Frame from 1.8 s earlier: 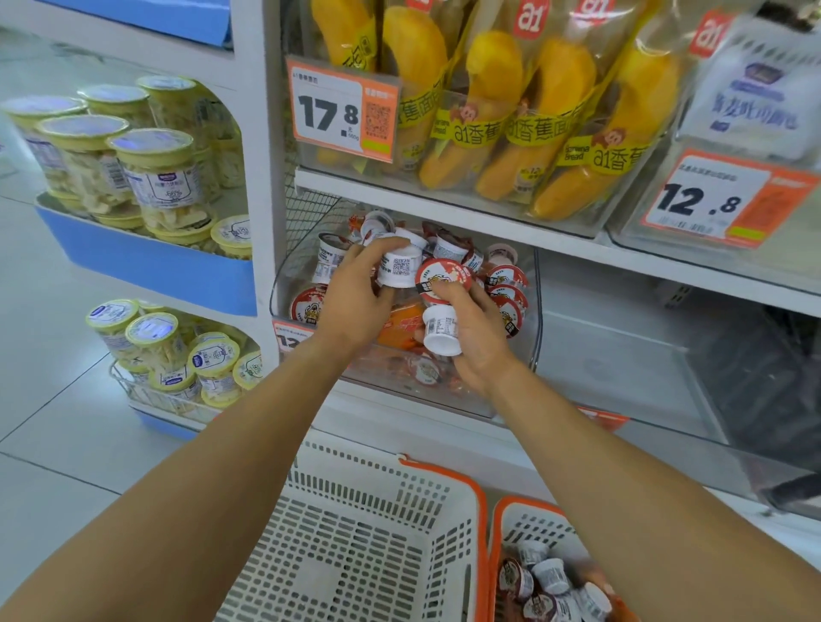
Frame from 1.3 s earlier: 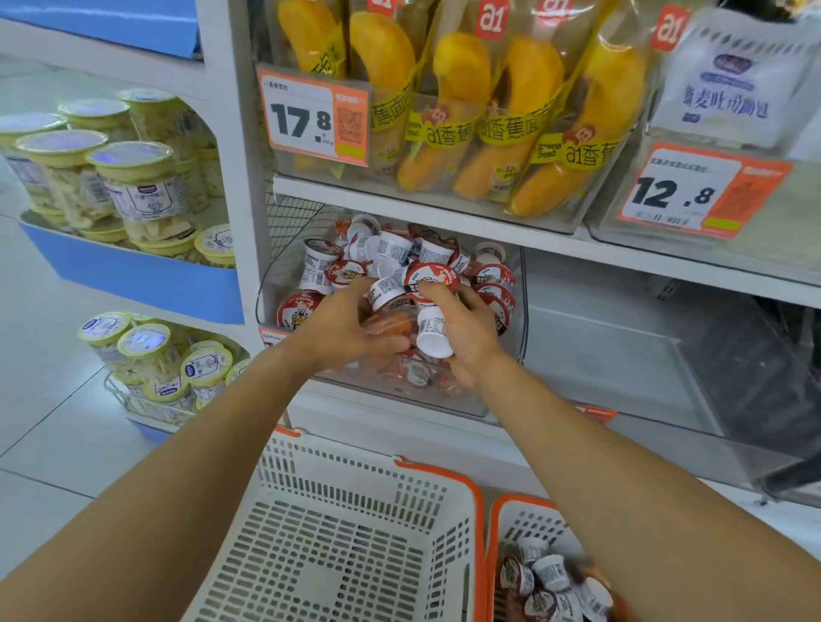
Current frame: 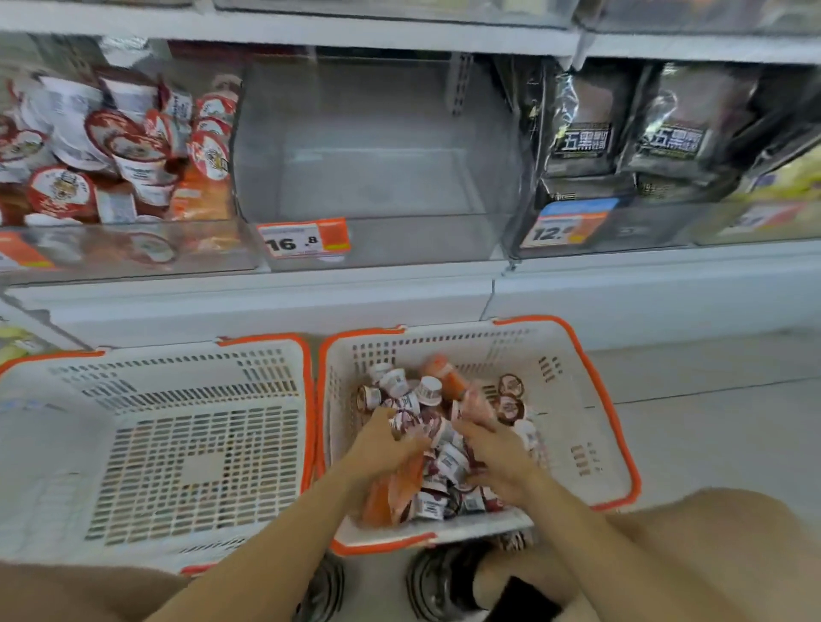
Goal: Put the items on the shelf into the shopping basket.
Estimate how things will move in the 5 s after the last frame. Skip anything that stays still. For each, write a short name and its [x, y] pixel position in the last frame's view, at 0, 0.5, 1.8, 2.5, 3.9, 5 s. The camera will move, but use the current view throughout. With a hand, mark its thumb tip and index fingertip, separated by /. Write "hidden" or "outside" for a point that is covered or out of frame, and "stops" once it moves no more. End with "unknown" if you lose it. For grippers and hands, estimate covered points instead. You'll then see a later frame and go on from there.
handful of red-lidded white cups: hidden hidden [57, 181] [52, 143] [404, 437] hidden
handful of red-lidded white cups: hidden [103, 133] [74, 137] [107, 119] [435, 435] hidden
small red-lidded white cup: hidden hidden hidden hidden [269, 477] [260, 369]
left hand: [429, 434]/[397, 406] [143, 186]/[144, 190] [100, 202]/[75, 173] [95, 158]/[79, 133] [430, 457]/[409, 405] [278, 362]/[274, 359]
right hand: [448, 422]/[458, 419] [277, 247]/[265, 233] [73, 149]/[95, 126] [74, 102]/[125, 93] [420, 423]/[438, 409] [373, 429]/[377, 419]

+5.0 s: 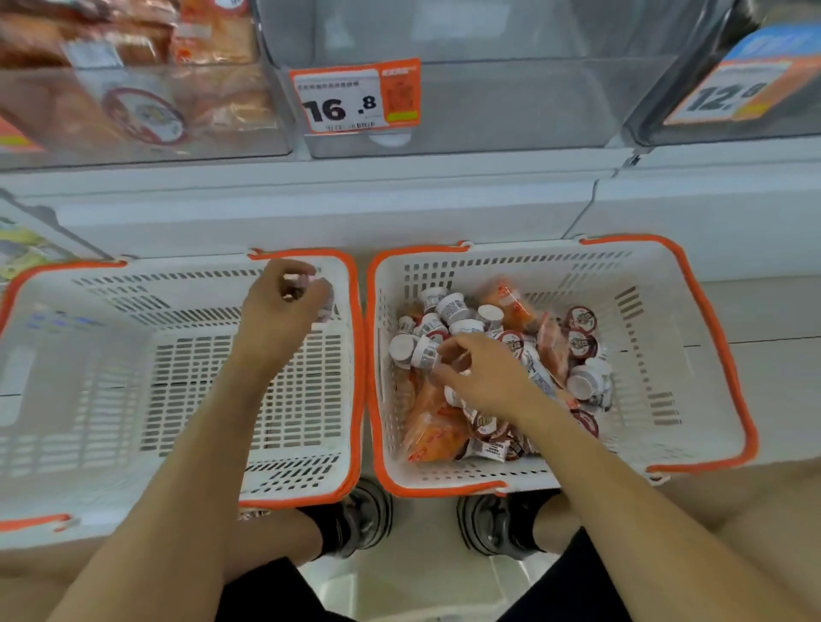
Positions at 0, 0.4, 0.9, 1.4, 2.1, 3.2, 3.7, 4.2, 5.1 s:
small red-lidded white cup: [303, 287] [444, 348] hidden hidden hidden hidden hidden hidden hidden
stack of red-lidded cups: outside outside outside outside outside [524, 278] [572, 353] hidden hidden
orange snack packet: [214, 39] [214, 39] [191, 23] [166, 6] outside [414, 244] [542, 352] [547, 372] hidden
left hand: [323, 280]/[318, 276] [460, 358]/[450, 319] outside [214, 38]/[192, 56] [194, 39]/[173, 27] [429, 230]/[396, 230] [509, 347]/[495, 328] [318, 93]/[310, 117] [171, 52]/[152, 17]
right hand: [435, 364]/[437, 353] [495, 346]/[498, 336] [174, 0]/outside [234, 37]/outside [211, 35]/outside [489, 313]/[490, 236] [541, 378]/[533, 322] [452, 149]/[436, 115] [234, 81]/outside

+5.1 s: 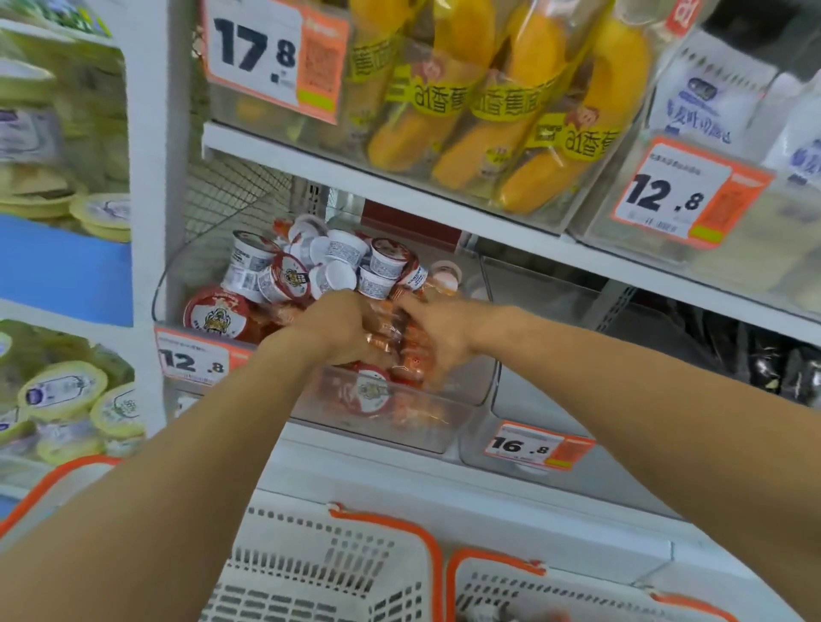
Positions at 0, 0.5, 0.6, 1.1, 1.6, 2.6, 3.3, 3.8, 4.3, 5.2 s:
pair of orange snack packets: [417, 346] [427, 336] [432, 337] [460, 328] [529, 334] outside hidden hidden hidden hidden
small red-lidded white cup: hidden hidden hidden [393, 299] [377, 326] outside hidden hidden hidden hidden
bunch of orange snack packets: hidden hidden hidden hidden hidden hidden [381, 329] [370, 322] [369, 323] [361, 313]
white cups and orange packet bunch: hidden hidden hidden hidden hidden hidden [283, 286] [287, 287] [297, 297] [298, 289]
left hand: [395, 366]/[379, 335] [398, 366]/[385, 352] [393, 334]/[366, 352] [378, 379]/[376, 331] [378, 301]/[372, 303] outside/[604, 613] [302, 319]/[275, 256] [305, 305]/[289, 265] [318, 327]/[295, 261] [322, 305]/[305, 261]
right hand: [424, 392]/[396, 311] [435, 334]/[411, 304] [443, 330]/[426, 299] [479, 323]/[470, 283] [545, 332]/[552, 300] outside [355, 356]/[374, 270] [367, 340]/[359, 298] [370, 306]/[374, 288] [322, 310]/[335, 275]

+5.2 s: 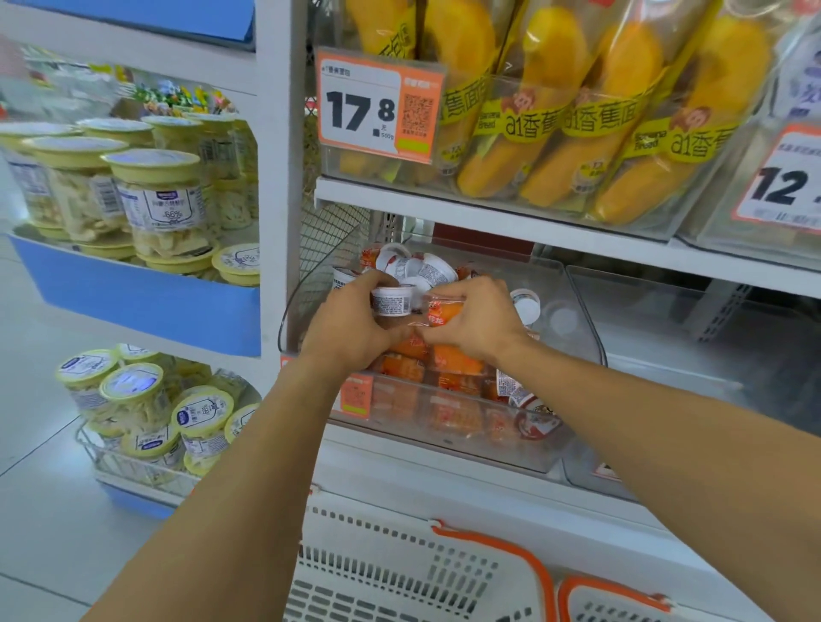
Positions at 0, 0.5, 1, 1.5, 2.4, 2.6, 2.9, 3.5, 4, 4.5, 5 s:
bunch of orange snack packets: [452, 333] [553, 340] outside outside hidden hidden hidden hidden hidden hidden hidden
white cups and orange packet bunch: [394, 314] [473, 309] outside outside hidden hidden hidden hidden hidden hidden hidden
white cups and orange packet bunch: hidden hidden hidden hidden hidden hidden [369, 321] [373, 301] [374, 296] [380, 305] [409, 299]
white cups and orange packets bunch: hidden hidden hidden hidden [457, 316] [457, 316] [448, 317] [433, 307] [400, 294] [424, 300] [468, 304]
left hand: [417, 328]/[398, 288] [503, 296]/[480, 251] outside outside [472, 373]/[424, 348] [416, 359]/[395, 331] [379, 366]/[377, 321] [386, 317]/[371, 279] [394, 342]/[365, 245] [397, 346]/[392, 274] [416, 342]/[417, 266]
right hand: [416, 333]/[424, 298] [502, 312]/[512, 289] outside outside [536, 392]/[518, 338] [490, 387]/[482, 304] [460, 390]/[456, 316] [422, 349]/[443, 262] [403, 352]/[383, 265] [425, 338]/[408, 270] [467, 329]/[468, 250]

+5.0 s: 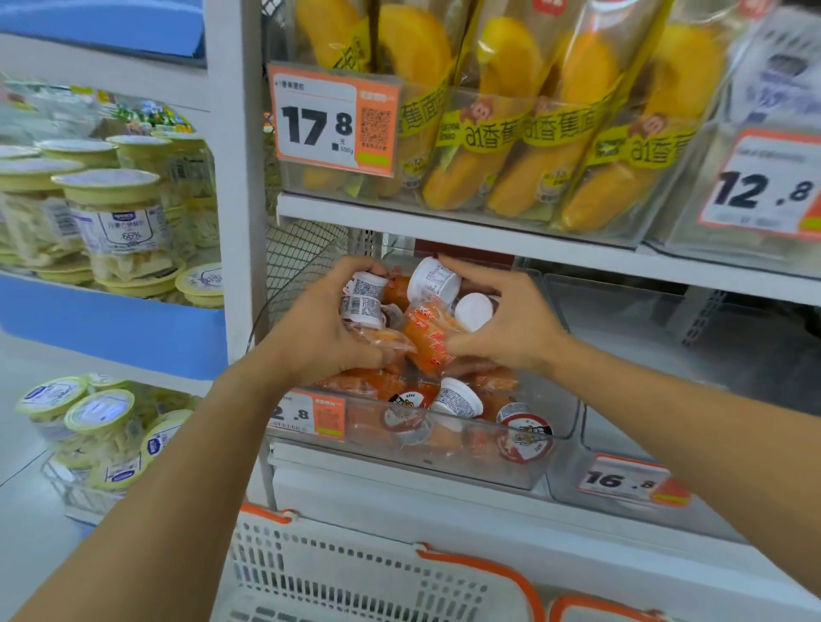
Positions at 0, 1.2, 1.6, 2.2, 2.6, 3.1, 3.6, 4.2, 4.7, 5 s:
white cups and orange packet bunch: [371, 318] outside outside outside hidden hidden hidden hidden hidden hidden
white cups and orange packets bunch: [443, 318] outside outside outside hidden hidden hidden hidden hidden hidden
red-lidded cup with orange packet: hidden hidden hidden hidden hidden [413, 403] [405, 399] [428, 334] outside outside
white cup with orange packet: hidden [474, 395] [474, 395] [474, 395] [474, 395] [451, 386] [455, 356] [529, 329] outside outside
left hand: [389, 359]/[387, 281] outside outside outside [513, 373]/[488, 371] [431, 406]/[412, 374] [420, 395]/[394, 395] [428, 326]/[394, 319] outside outside
right hand: [442, 344]/[441, 262] outside outside outside [600, 391]/[583, 360] [451, 419]/[426, 355] [459, 386]/[437, 334] [509, 365]/[532, 307] outside outside

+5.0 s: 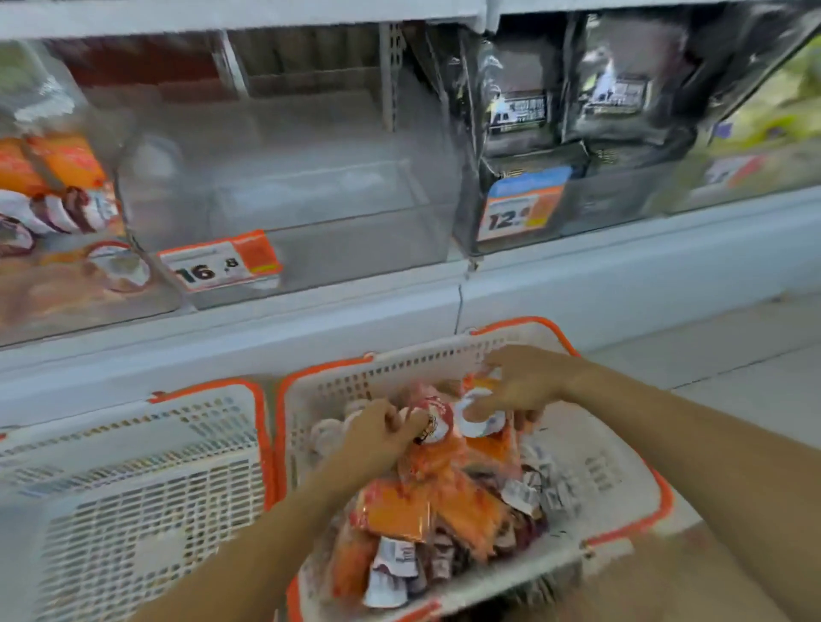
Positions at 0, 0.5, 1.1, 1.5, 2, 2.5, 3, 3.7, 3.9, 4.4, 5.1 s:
red-lidded cup with orange packet: [431, 430] [457, 445] hidden hidden hidden hidden hidden hidden hidden hidden hidden
white cup with orange packet: [482, 417] [504, 415] hidden hidden hidden hidden hidden hidden hidden hidden hidden
red-lidded cup and orange packet bunch: hidden hidden hidden hidden hidden outside [19, 236] outside outside outside [412, 466]
orange packets and white cup bunch: hidden hidden hidden [99, 198] [85, 202] [48, 197] [84, 223] [37, 188] outside [130, 161] [453, 433]
left hand: [429, 410]/[396, 434] [429, 404]/[413, 391] outside [4, 230]/outside [13, 285]/[27, 261] outside [28, 274]/[11, 200] outside outside [11, 199]/outside [419, 407]/[407, 394]
right hand: [462, 411]/[482, 373] [418, 385]/[421, 351] [12, 223]/outside [115, 248]/[74, 190] [92, 233]/[83, 222] [4, 189]/[11, 182] [52, 261]/[56, 212] [18, 216]/[7, 177] outside [80, 189]/[77, 115] [456, 490]/[436, 405]

